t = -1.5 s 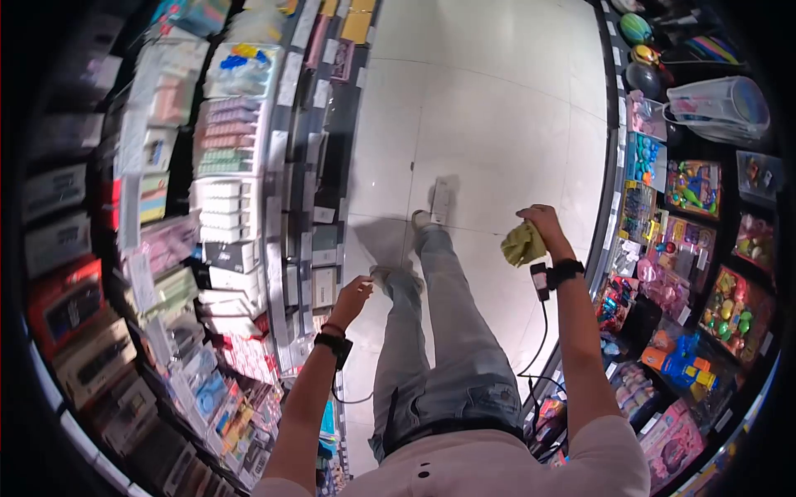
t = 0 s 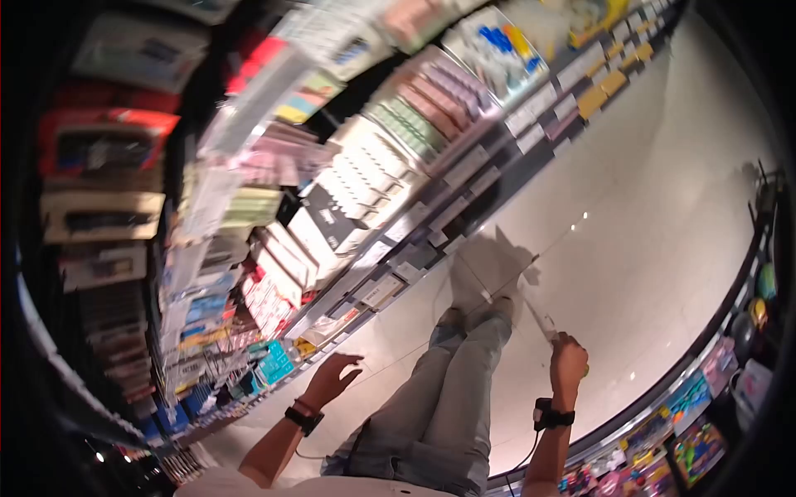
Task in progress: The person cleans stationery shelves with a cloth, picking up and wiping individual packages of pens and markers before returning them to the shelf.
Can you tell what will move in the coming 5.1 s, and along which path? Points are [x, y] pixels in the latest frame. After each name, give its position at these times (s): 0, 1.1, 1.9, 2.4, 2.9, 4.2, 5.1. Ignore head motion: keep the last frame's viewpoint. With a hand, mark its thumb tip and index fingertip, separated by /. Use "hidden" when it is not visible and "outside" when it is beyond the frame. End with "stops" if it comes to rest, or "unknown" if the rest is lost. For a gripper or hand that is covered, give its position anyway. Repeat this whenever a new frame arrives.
green cleaning cloth: hidden outside outside [165, 405] [203, 470] [195, 460] [178, 455]
bunch of red and white pen packs: hidden hidden hidden hidden [136, 210] [127, 313] [91, 373]
left hand: [358, 374]/[359, 359] [268, 327]/[279, 322] [269, 317]/[277, 314] [159, 410]/[166, 390] [196, 473]/[200, 457] [188, 463]/[189, 442] [174, 460]/[176, 442]
right hand: [558, 342]/[559, 343] outside outside [91, 338]/[100, 325] [123, 209]/[109, 198] [86, 295]/[83, 267] [80, 356]/[73, 332]

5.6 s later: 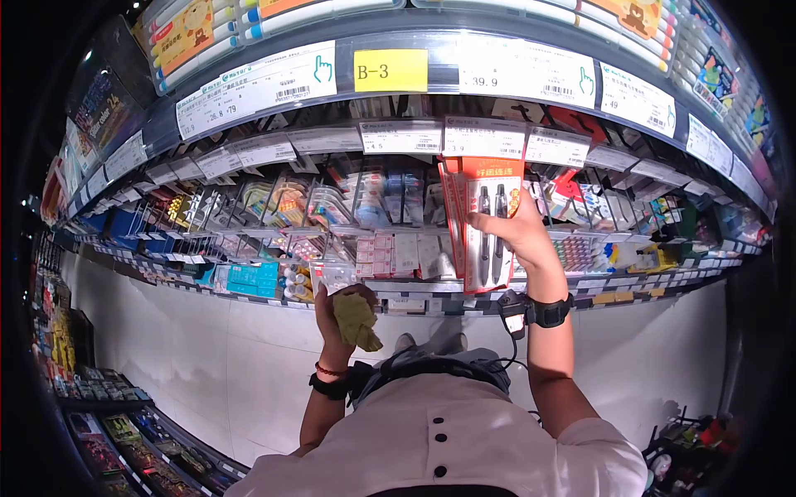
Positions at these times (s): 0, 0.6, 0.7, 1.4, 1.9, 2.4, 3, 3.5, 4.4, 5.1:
green cleaning cloth: [356, 321] [457, 341] [462, 338] [462, 311] [455, 291] [451, 291] [474, 303] [526, 281] [630, 414] [611, 462]
bunch of red and white pen packs: [485, 224] [460, 267] [473, 273] [501, 284] [485, 269] [478, 264] [489, 256] stops
left hand: [328, 290]/[369, 294] [475, 312]/[479, 295] [484, 307]/[488, 303] [487, 301]/[486, 293] [467, 275]/[470, 257] [463, 272]/[461, 260] [490, 275]/[484, 271] [476, 164]/[483, 164] [455, 86]/[450, 80] [456, 79]/[453, 75]
right hand: [474, 219]/[473, 181] [485, 279]/[480, 271] [495, 291]/[493, 278] [508, 293]/[501, 291] [483, 268]/[484, 265] [482, 256]/[494, 256] [501, 276]/[492, 268] [550, 283]/[555, 284] [637, 441]/[641, 429] [606, 485]/[611, 480]

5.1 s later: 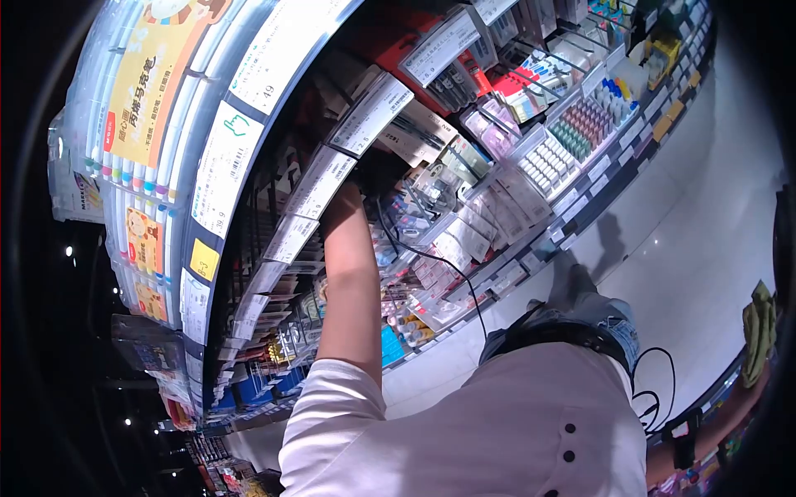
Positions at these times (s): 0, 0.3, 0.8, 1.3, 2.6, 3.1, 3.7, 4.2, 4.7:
green cleaning cloth: [757, 331] [755, 321] [749, 295] [744, 280] [734, 265] [715, 256] [668, 229] [604, 252] [514, 343]
bunch of red and white pen packs: hidden hidden hidden hidden [380, 174] [406, 178] [404, 216] [431, 308] [433, 351]
left hand: [333, 112]/[330, 109] [333, 118]/[330, 116] [350, 135]/[347, 133] [363, 141]/[361, 139] [341, 132]/[337, 126] [346, 155]/[340, 149] [330, 173]/[337, 162] [347, 267]/[367, 267] [357, 321]/[371, 320]

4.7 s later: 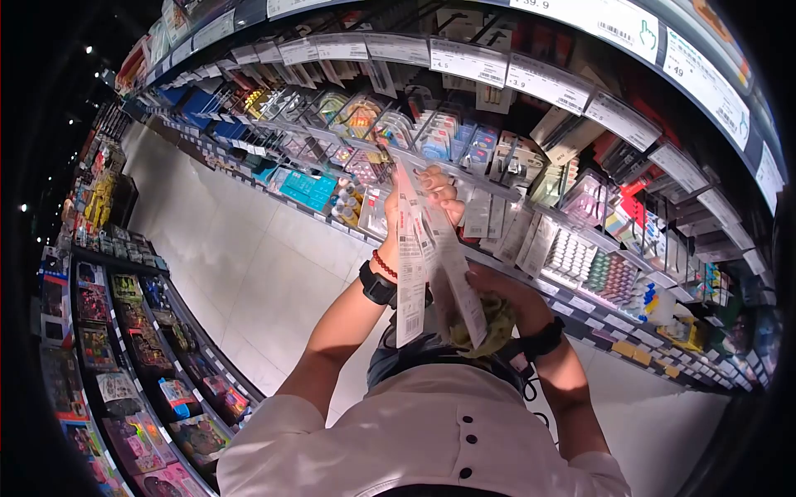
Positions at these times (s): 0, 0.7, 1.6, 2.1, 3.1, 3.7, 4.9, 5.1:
green cleaning cloth: [485, 326] [397, 255] [440, 135] [450, 128] [444, 140] [294, 169] [252, 199] [247, 209]
bunch of red and white pen packs: [429, 258] [370, 210] [388, 111] [399, 114] [404, 120] stops
left hand: [408, 167]/[418, 181] [319, 151]/[359, 141] [353, 94]/[353, 93] [370, 95]/[377, 95] [339, 96]/[351, 90] [291, 155]/[301, 142] [240, 193]/[254, 189] [236, 204]/[249, 198]
right hand: [469, 274]/[447, 262] [381, 219]/[368, 210] [436, 95]/[421, 112] [456, 105]/[444, 112] [464, 95]/[459, 100] [530, 94]/[539, 90] unknown

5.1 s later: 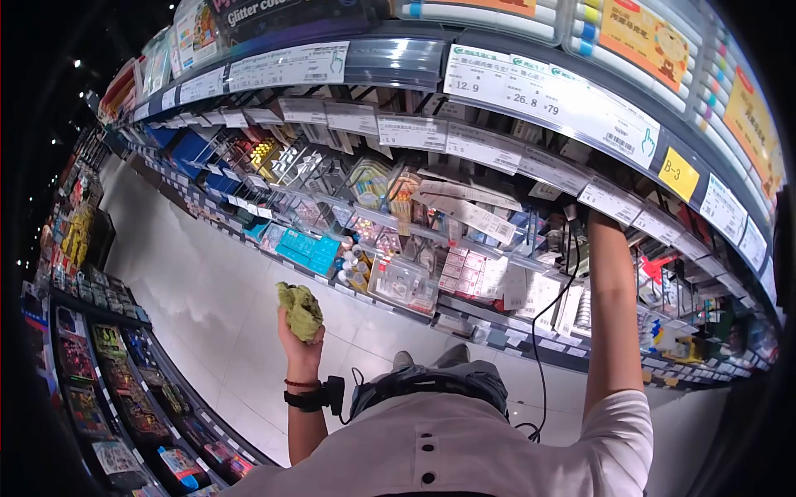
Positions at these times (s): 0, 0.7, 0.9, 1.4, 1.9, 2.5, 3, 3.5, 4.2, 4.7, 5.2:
green cleaning cloth: [300, 311] [306, 307] [308, 305] [294, 324] [285, 337] [310, 310] [324, 307] [362, 322] [425, 357] [391, 335] [376, 265]
bunch of white-backed pen packs: hidden hidden hidden hidden hidden hidden [580, 248] [595, 292] [469, 332] [387, 281] [355, 212]
left hand: [283, 304]/[300, 297] [291, 299]/[307, 296] [295, 296]/[310, 295] [280, 318]/[294, 312] [269, 334]/[280, 325] [293, 305]/[308, 296] [309, 299]/[323, 295] [349, 310]/[361, 285] [456, 326]/[466, 311] [387, 289]/[397, 276] [362, 215]/[374, 209]

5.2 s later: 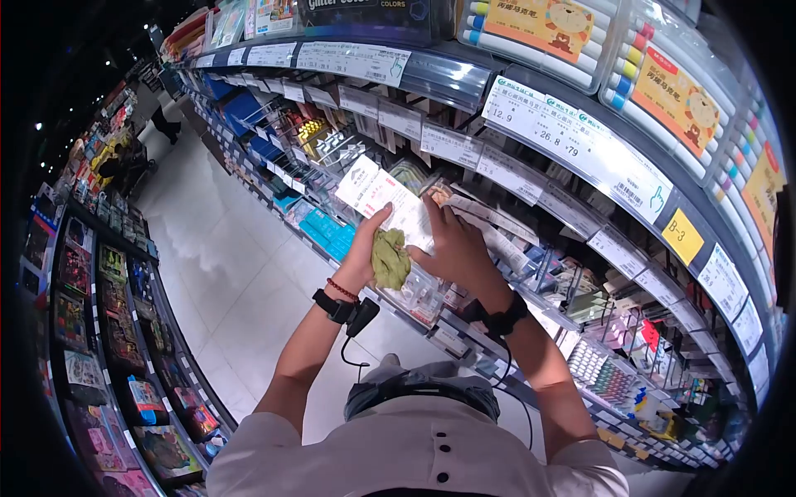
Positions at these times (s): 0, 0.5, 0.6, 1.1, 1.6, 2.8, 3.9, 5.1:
green cleaning cloth: [389, 258] [370, 213] [365, 217] [348, 232] hidden [470, 409] [435, 332] [512, 339]
bunch of white-backed pen packs: [383, 205] [388, 170] [389, 171] [396, 175] [404, 179] stops
single white-backed pen pack: hidden hidden hidden [394, 174] [378, 248] [424, 342] [377, 377] [496, 278]
left hand: [389, 209]/[402, 207] [376, 172]/[388, 183] [368, 177]/[381, 187] [325, 203]/[346, 206] [342, 235]/[386, 225] [393, 292]/[480, 331] [409, 343]/[459, 321] [466, 256]/[528, 263]
right hand: [419, 250]/[433, 199] [407, 195]/[417, 179] [405, 196]/[418, 180] [419, 218]/[436, 177] [373, 306]/[423, 260] [537, 439]/[533, 448] [355, 356]/[434, 318] [430, 393]/[465, 342]

